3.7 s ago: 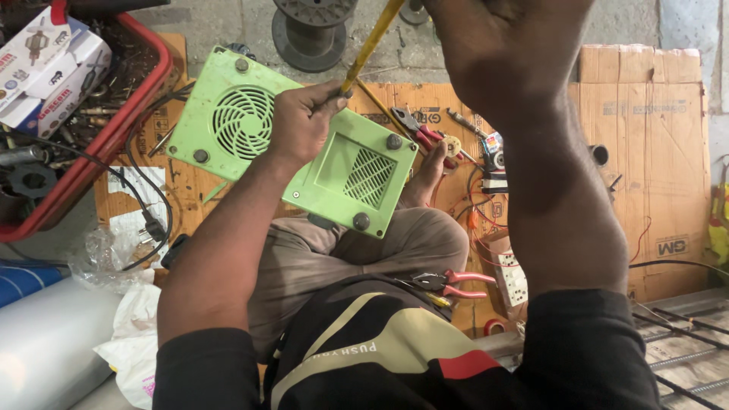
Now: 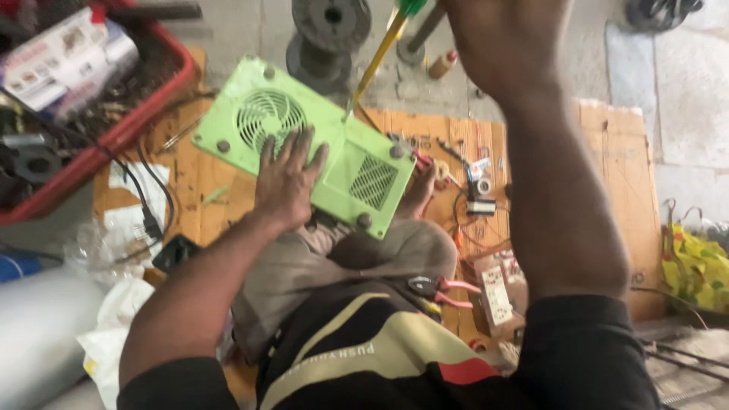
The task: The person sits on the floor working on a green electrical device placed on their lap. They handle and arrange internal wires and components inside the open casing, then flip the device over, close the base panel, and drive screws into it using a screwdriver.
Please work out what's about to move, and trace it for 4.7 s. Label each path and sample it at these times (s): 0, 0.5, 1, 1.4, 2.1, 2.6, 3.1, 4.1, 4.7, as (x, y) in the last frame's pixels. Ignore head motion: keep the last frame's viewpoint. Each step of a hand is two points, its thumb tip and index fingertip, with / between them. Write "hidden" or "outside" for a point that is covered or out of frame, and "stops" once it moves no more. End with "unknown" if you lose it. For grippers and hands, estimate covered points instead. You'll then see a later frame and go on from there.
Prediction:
long yellow screwdriver with green handle: (390, 40) (392, 38) (394, 37) (429, 52) (514, 114) (501, 112) (508, 118) (497, 112) (498, 103)
left hand: (305, 193)/(325, 146) (305, 191)/(324, 147) (305, 197)/(322, 145) (300, 197)/(317, 147) (293, 188)/(312, 157) stops

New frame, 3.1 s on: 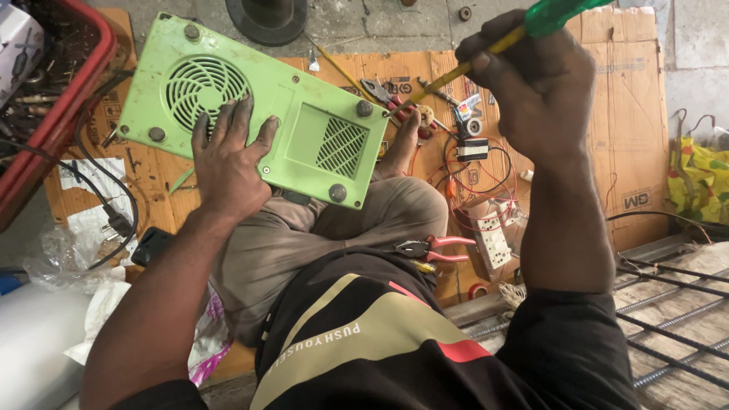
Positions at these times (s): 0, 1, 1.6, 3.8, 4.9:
long yellow screwdriver with green handle: (487, 52) (475, 45) (476, 32) (485, 29) hidden
left hand: (263, 163)/(275, 123) (265, 160)/(276, 123) (262, 161)/(275, 122) (231, 122)/(141, 59) (228, 177)/(122, 52)
right hand: (484, 58)/(491, 32) (459, 43)/(480, 33) (455, 34)/(476, 11) outside unknown

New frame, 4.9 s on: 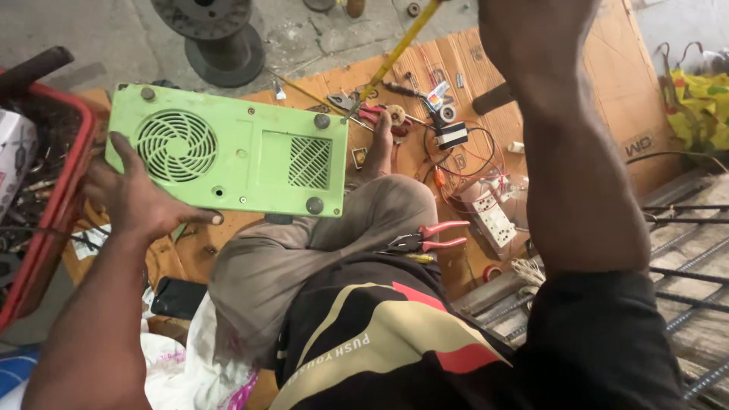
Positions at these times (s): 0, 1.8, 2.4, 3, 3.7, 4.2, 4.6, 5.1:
green plastic appliance with vents: (228, 151) (247, 149) (247, 145) (242, 147) (266, 152) (271, 152) (270, 150) (263, 152)
long yellow screwdriver with green handle: hidden (424, 18) (441, 27) (456, 27) (496, 58) (511, 62) (503, 64) (492, 59)
left hand: (223, 216)/(103, 126) (226, 194)/(132, 127) (167, 167)/(137, 187) (162, 172)/(142, 177) (213, 172)/(160, 170) (220, 173)/(172, 170) (221, 174)/(171, 171) (211, 170)/(153, 173)

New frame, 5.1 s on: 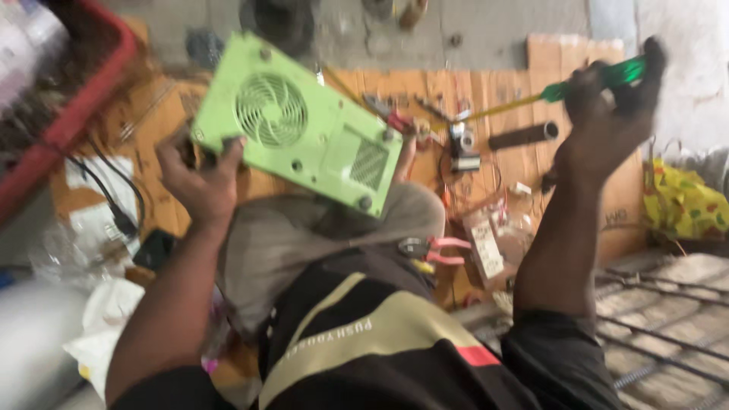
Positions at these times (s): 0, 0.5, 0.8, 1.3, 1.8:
green plastic appliance with vents: (298, 125) (274, 112) (260, 112) stops
long yellow screwdriver with green handle: (531, 99) (584, 134) (543, 147) (528, 129) (494, 117)
left hand: (243, 128)/(186, 114) (208, 148)/(155, 139) (195, 160)/(146, 155) (194, 163)/(146, 160) (202, 150)/(148, 156)
right hand: (583, 78)/(657, 45) (669, 133)/(699, 106) (602, 146)/(643, 122) (571, 130)/(664, 92) (476, 128)/(487, 102)

